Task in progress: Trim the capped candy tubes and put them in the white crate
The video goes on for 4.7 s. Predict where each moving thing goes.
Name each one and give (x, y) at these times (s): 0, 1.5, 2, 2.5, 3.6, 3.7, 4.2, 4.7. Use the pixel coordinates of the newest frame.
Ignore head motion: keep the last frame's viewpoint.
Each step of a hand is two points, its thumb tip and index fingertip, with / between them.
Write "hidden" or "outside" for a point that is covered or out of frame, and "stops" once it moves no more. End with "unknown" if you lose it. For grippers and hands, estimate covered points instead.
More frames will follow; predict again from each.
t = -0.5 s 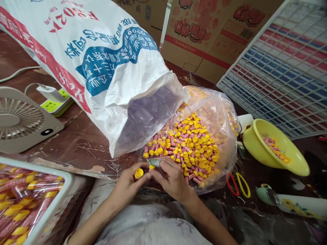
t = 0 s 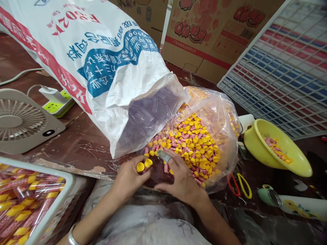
bunch of yellow-capped candy tubes: hidden hidden hidden hidden (173, 166) (171, 164) (154, 155) (164, 159)
left hand: (149, 167)/(149, 163) (156, 173)/(155, 174) unknown
right hand: (155, 179)/(160, 160) (142, 189)/(153, 167) (179, 159)/(180, 160) (172, 156)/(174, 158) (162, 176)/(172, 159) (158, 178)/(169, 159) (175, 172)/(173, 173) (187, 157)/(189, 150)

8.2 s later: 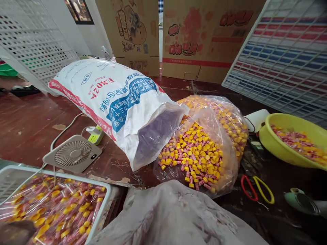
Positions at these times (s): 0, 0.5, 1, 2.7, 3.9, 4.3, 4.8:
white woven sack of clear tubes: (123, 105) (123, 105) (123, 105) (123, 105) (123, 105) (118, 109) (117, 111)

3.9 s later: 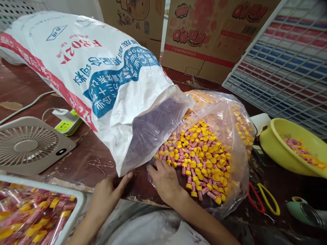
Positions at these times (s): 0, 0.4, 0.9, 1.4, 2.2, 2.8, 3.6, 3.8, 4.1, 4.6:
white woven sack of clear tubes: (107, 85) (104, 86) (103, 87) (103, 85) (108, 90) (110, 88) (113, 85) (114, 89) stops
clear bag of yellow-capped candies: (202, 157) (201, 157) (201, 158) (199, 155) (202, 164) (195, 162) (197, 163) (206, 161) stops
left hand: (133, 173)/(129, 182) (136, 164)/(133, 175) (137, 158)/(134, 172) (141, 163)/(139, 176) (139, 178)/(135, 196) (139, 176)/(143, 184) (143, 187)/(144, 188) (154, 201)/(157, 193) (164, 195)/(163, 186) (178, 163)/(181, 161)
right hand: (153, 169)/(151, 171) (148, 173)/(146, 175) (152, 165)/(148, 162) (139, 166)/(138, 170) (142, 192)/(146, 189) (183, 140)/(182, 140) (189, 132)/(184, 128) (188, 158)/(188, 160) (176, 177)/(177, 177) (185, 178)/(184, 177)

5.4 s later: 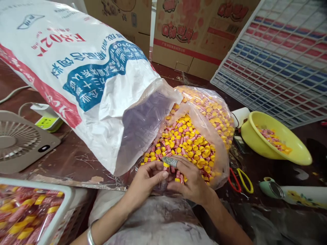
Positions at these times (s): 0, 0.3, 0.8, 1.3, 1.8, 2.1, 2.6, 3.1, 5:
bunch of yellow-capped candy tubes: (165, 172) (160, 170) (154, 174) (147, 177) (154, 172) (152, 174) (148, 178) (145, 182) (153, 171)
left hand: (171, 173)/(168, 172) (169, 172)/(166, 168) (137, 152)/(142, 152) (160, 176)/(159, 174) (166, 173)/(165, 169) (142, 153)/(149, 149) (138, 161)/(149, 152) (149, 184)/(154, 182) (163, 174)/(159, 169)
right hand: (165, 180)/(165, 164) (151, 187)/(158, 165) (154, 180)/(154, 182) (168, 164)/(169, 160) (151, 187)/(158, 164) (175, 159)/(178, 156) (162, 156)/(163, 156) (163, 157)/(163, 152) (165, 173)/(169, 155)

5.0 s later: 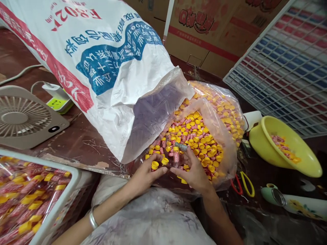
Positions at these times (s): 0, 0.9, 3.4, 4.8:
bunch of yellow-capped candy tubes: hidden (160, 172) (146, 181) (148, 206)
left hand: (169, 168)/(166, 163) (174, 175)/(173, 174) (164, 191)/(167, 180) (143, 200)/(149, 203)
right hand: (171, 168)/(176, 151) (176, 171)/(178, 172) unknown

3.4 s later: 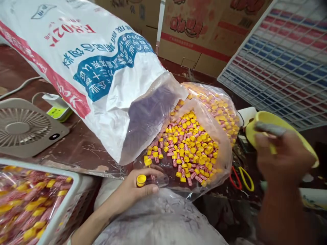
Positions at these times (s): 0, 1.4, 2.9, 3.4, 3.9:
bunch of yellow-capped candy tubes: (144, 180) (148, 205) hidden (141, 184) (137, 188)
left hand: (161, 188)/(164, 178) (143, 199)/(149, 203) unknown

